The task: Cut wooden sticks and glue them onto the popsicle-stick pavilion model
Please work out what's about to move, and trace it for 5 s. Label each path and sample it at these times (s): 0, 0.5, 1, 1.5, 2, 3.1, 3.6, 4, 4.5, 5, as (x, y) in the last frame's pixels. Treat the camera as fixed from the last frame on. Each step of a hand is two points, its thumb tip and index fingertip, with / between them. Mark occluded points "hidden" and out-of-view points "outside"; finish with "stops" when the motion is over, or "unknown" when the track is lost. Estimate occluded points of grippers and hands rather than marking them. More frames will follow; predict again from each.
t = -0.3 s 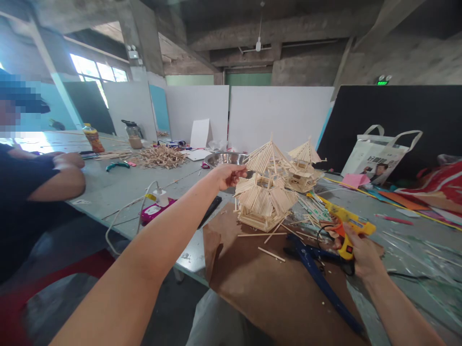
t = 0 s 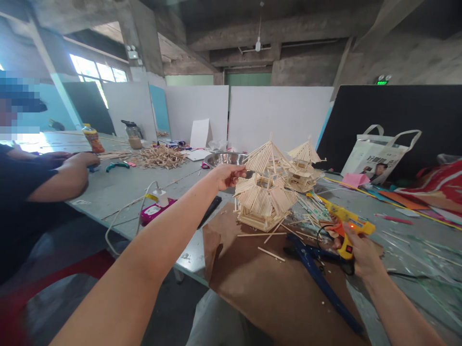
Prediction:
yellow hot glue gun: (347, 220) (339, 220) (328, 233) (321, 239) (320, 240) (321, 240) (323, 237) (325, 237) stops
short wooden stick: (250, 161) (271, 215) (283, 220) (281, 222) (281, 222) (281, 222) (281, 221) (244, 178) (247, 163) (249, 160)
left hand: (246, 167)/(245, 171) (265, 214)/(266, 221) (278, 225)/(280, 229) (278, 224)/(280, 231) (278, 224)/(280, 232) (278, 225)/(279, 233) (278, 225)/(279, 234) (238, 182)/(238, 187) (244, 166)/(243, 172) (246, 166)/(244, 172)
right hand: (342, 225)/(341, 229) (333, 231)/(326, 227) (322, 246)/(317, 243) (315, 251)/(310, 245) (315, 250)/(308, 243) (316, 251)/(310, 246) (317, 248)/(317, 251) unknown

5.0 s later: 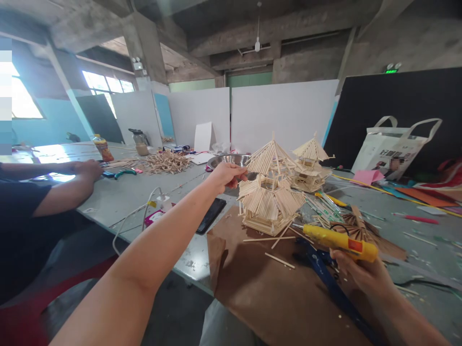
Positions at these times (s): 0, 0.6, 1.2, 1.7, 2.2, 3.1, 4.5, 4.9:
left hand: (249, 168)/(248, 174) (249, 168)/(248, 173) (249, 167)/(248, 173) (248, 167)/(249, 173) (247, 167)/(249, 171) (247, 167)/(248, 171) (247, 172)/(254, 160) (248, 170)/(250, 168)

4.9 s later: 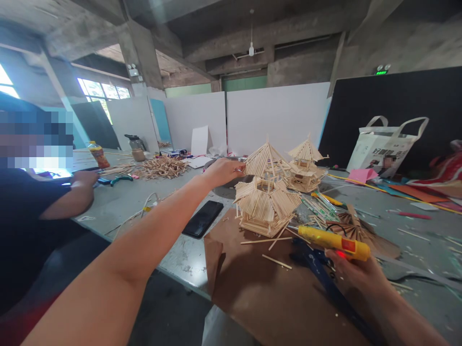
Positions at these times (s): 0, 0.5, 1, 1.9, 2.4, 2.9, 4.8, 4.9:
yellow hot glue gun: (334, 242) (334, 242) (335, 242) (333, 242) (333, 242) (334, 242) (342, 226) (350, 223)
left hand: (243, 173)/(245, 171) (243, 173)/(239, 175) (244, 175)/(242, 174) (240, 177)/(240, 171) (240, 174)/(242, 171) (241, 174)/(243, 171) (275, 232)/(281, 230) (290, 245)/(299, 244)
right hand: (328, 256)/(324, 249) (327, 255)/(324, 249) (327, 255)/(324, 249) (326, 255)/(322, 249) (325, 256)/(321, 247) (326, 256)/(322, 248) (334, 230)/(336, 236) (340, 226)/(340, 234)

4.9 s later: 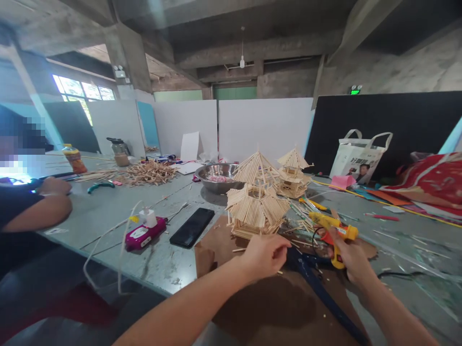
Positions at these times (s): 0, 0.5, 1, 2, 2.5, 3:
yellow hot glue gun: (334, 227) (339, 230) (337, 232) (343, 227) (364, 220) (353, 230)
left hand: (282, 251)/(290, 250) (273, 243)/(281, 241) (277, 245)/(281, 231) (286, 260)/(289, 259) (273, 244)/(268, 249) (268, 245)/(262, 246)
right hand: (326, 231)/(326, 239) (341, 226)/(337, 229) (340, 228)/(337, 230) (349, 223)/(341, 226) (357, 224)/(359, 230) (357, 227)/(362, 233)

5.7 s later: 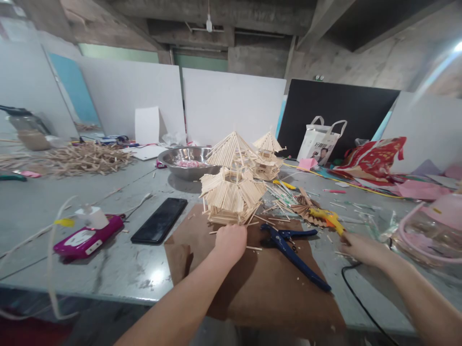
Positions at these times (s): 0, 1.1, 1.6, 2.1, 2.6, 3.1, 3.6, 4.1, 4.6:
long wooden stick: (253, 212) (253, 212) (253, 212) (253, 212) (253, 212) (272, 222) (274, 199) (237, 181) (234, 177)
left hand: (243, 232)/(240, 237) (222, 233)/(226, 234) (233, 234)/(234, 233) (246, 237)/(239, 235) (248, 241)/(247, 238) (253, 245)/(256, 248) (268, 221)/(270, 225) (241, 202)/(244, 197) (238, 196)/(239, 187)

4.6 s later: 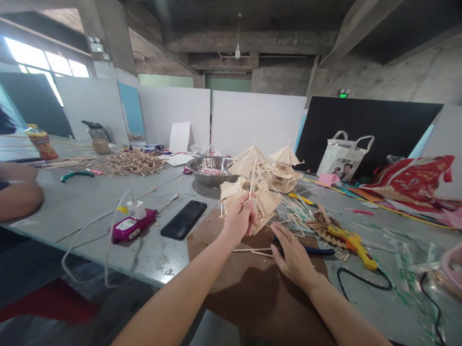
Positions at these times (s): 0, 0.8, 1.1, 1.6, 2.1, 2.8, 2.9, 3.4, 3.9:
long wooden stick: (252, 184) (249, 183) (248, 185) (246, 190) (241, 199) stops
left hand: (254, 201)/(255, 194) (249, 198)/(252, 194) (248, 197)/(252, 195) (247, 194)/(253, 194) (249, 184)/(254, 185) (250, 180)/(255, 181) stops

